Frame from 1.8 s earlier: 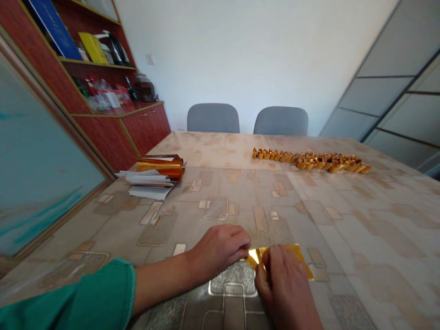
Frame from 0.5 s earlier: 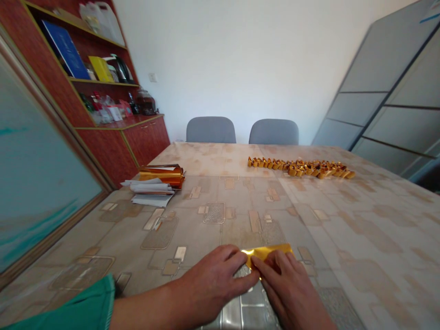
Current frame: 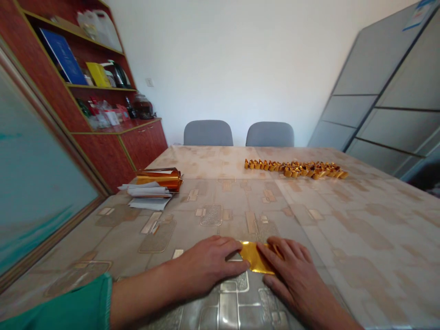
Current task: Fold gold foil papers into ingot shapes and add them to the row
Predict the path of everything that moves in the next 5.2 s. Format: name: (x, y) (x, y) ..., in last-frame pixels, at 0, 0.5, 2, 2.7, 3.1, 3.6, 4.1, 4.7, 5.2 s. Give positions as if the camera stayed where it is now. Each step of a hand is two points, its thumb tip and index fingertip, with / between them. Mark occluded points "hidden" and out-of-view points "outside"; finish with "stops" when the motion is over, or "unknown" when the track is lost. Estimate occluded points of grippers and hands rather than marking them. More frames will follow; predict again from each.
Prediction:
gold foil paper sheet: (256, 257) (242, 264) (240, 287) (246, 250) (245, 251) (244, 250) (245, 248) stops
left hand: (235, 273)/(251, 267) (240, 247)/(243, 247) (240, 279)/(245, 269) (233, 266)/(233, 271) (227, 256)/(230, 262) (231, 284)/(230, 273) (225, 262)/(222, 265) (228, 260)/(232, 256) (234, 278)/(239, 271)
right hand: (262, 276)/(256, 250) (259, 268)/(246, 268) (260, 278)/(245, 253) (247, 284)/(238, 272) (254, 271)/(238, 253) (247, 265)/(244, 271) (242, 253)/(246, 264) (238, 249)/(249, 262) (251, 254)/(246, 258)

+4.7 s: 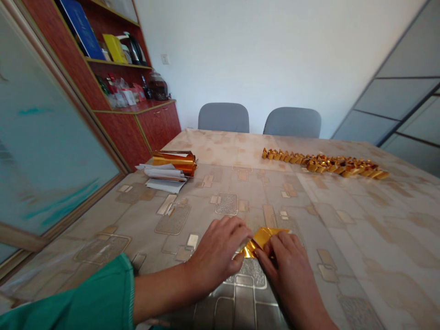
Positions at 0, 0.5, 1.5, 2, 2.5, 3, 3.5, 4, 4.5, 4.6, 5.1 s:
left hand: (243, 252)/(247, 248) (249, 271)/(254, 264) (253, 279)/(267, 259) (244, 261)/(256, 253) (241, 255)/(257, 246) (244, 254)/(257, 248) (239, 248)/(257, 248) (240, 247)/(257, 248) (239, 247)/(257, 248) (239, 247)/(257, 248) (250, 232)/(248, 222)
right hand: (256, 244)/(265, 258) (268, 250)/(262, 253) (278, 293)/(261, 256) (280, 249)/(271, 236) (275, 251)/(268, 231) (288, 274)/(278, 243) (282, 243)/(273, 241) (288, 256)/(279, 249) (287, 251)/(280, 254) (286, 248)/(280, 253) (281, 241)/(275, 233)

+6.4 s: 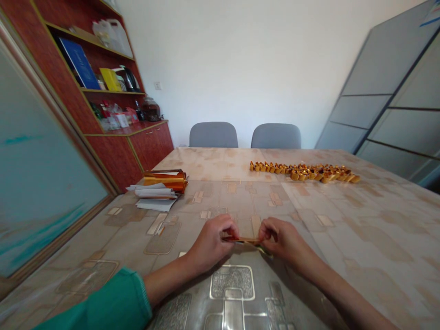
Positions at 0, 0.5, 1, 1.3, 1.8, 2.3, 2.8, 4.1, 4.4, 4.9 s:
gold foil paper sheet: (247, 242) (250, 245) (251, 253) (250, 255) (249, 257) (248, 256) (249, 251) (247, 252) (246, 252) (251, 258)
left hand: (237, 241)/(235, 242) (234, 239)/(235, 249) (237, 247)/(237, 256) (241, 257)/(237, 260) (226, 263)/(247, 264) (225, 263)/(241, 268) (229, 265)/(242, 267) (230, 261)/(245, 256) (231, 264)/(246, 259) (231, 278)/(242, 278)
right hand: (268, 244)/(263, 244) (272, 248)/(268, 255) (265, 253)/(265, 263) (264, 260)/(260, 268) (265, 260)/(259, 265) (265, 253)/(260, 261) (260, 249)/(255, 239) (259, 244)/(260, 247) (259, 245)/(260, 250) (266, 245)/(269, 254)

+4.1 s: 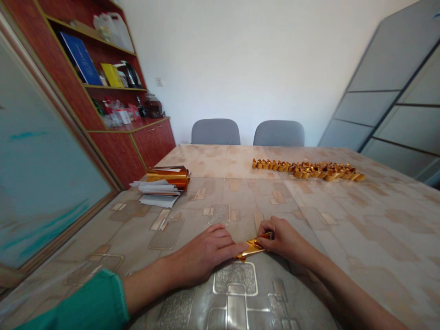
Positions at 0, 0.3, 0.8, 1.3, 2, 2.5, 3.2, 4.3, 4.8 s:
gold foil paper sheet: (250, 248) (249, 249) (254, 255) (251, 254) (249, 252) (249, 251) (246, 246) (245, 241) (243, 240)
left hand: (233, 258)/(248, 252) (234, 261)/(249, 255) (234, 274)/(245, 274) (222, 274)/(237, 281) (217, 270)/(233, 275) (221, 271)/(232, 272) (228, 254)/(231, 257) (230, 253)/(239, 250) (230, 252)/(240, 250)
right hand: (262, 241)/(262, 244) (262, 242)/(263, 247) (269, 242)/(272, 251) (282, 249)/(266, 251) (285, 252)/(267, 251) (276, 249)/(264, 247) (263, 247)/(260, 250) (258, 244)/(252, 246) (256, 243)/(254, 243)

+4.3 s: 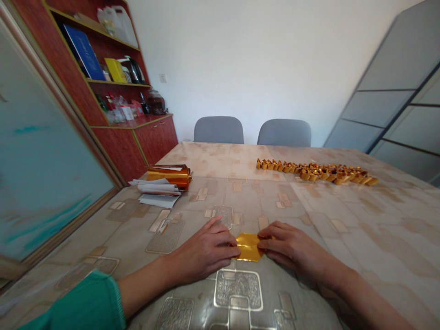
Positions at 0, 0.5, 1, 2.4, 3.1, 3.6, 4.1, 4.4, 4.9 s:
left hand: (232, 260)/(242, 258) (232, 259)/(243, 257) (229, 259)/(238, 262) (228, 261)/(240, 265) (228, 260)/(240, 263) (226, 259)/(240, 264) (227, 262)/(241, 267) stops
right hand: (263, 252)/(256, 253) (260, 250)/(258, 250) (259, 254)/(252, 251) (264, 249)/(258, 250) (255, 238)/(260, 243) (266, 240)/(267, 246) (270, 252)/(267, 258) (249, 258)/(242, 255) (266, 253)/(259, 253)

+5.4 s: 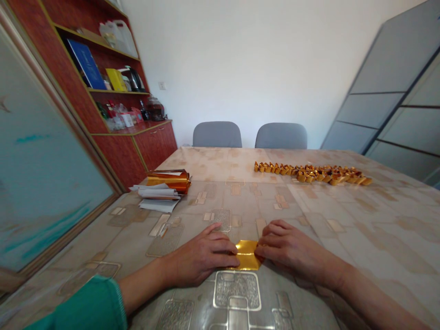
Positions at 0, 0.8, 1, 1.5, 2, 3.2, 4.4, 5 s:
right hand: (261, 259)/(260, 259) (255, 254)/(260, 257) (257, 256)/(257, 257) (258, 250)/(256, 253) (249, 240)/(251, 243) (250, 239)/(249, 239) (246, 240)/(247, 237) (241, 237)/(246, 235)

